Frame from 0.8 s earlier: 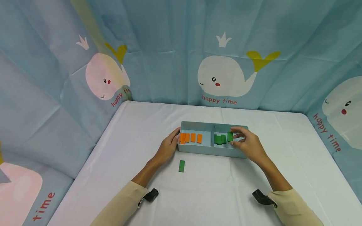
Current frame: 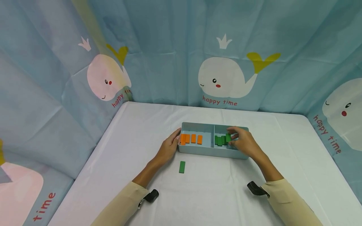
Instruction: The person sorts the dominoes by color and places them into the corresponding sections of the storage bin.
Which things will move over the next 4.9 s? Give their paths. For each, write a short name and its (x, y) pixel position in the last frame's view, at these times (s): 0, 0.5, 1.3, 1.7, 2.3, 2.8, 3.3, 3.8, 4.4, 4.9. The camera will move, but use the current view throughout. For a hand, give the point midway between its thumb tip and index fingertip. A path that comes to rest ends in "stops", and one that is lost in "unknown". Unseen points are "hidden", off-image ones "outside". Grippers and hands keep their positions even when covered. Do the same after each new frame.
right hand: (225, 137) (226, 137) (225, 136) (222, 137) (213, 141) (201, 151) (190, 160) (184, 164) (178, 166) (176, 168)

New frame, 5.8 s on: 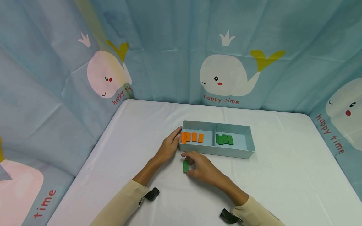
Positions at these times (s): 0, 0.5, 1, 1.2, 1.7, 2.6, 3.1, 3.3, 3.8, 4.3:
green domino: (186, 166) (191, 163) (199, 158) (202, 156) (209, 151) (221, 140) (222, 138) (222, 138) (218, 143) hidden
right hand: (181, 166) (187, 162) (195, 158) (198, 156) (205, 151) (219, 140) (219, 137) (219, 137) (216, 140) unknown

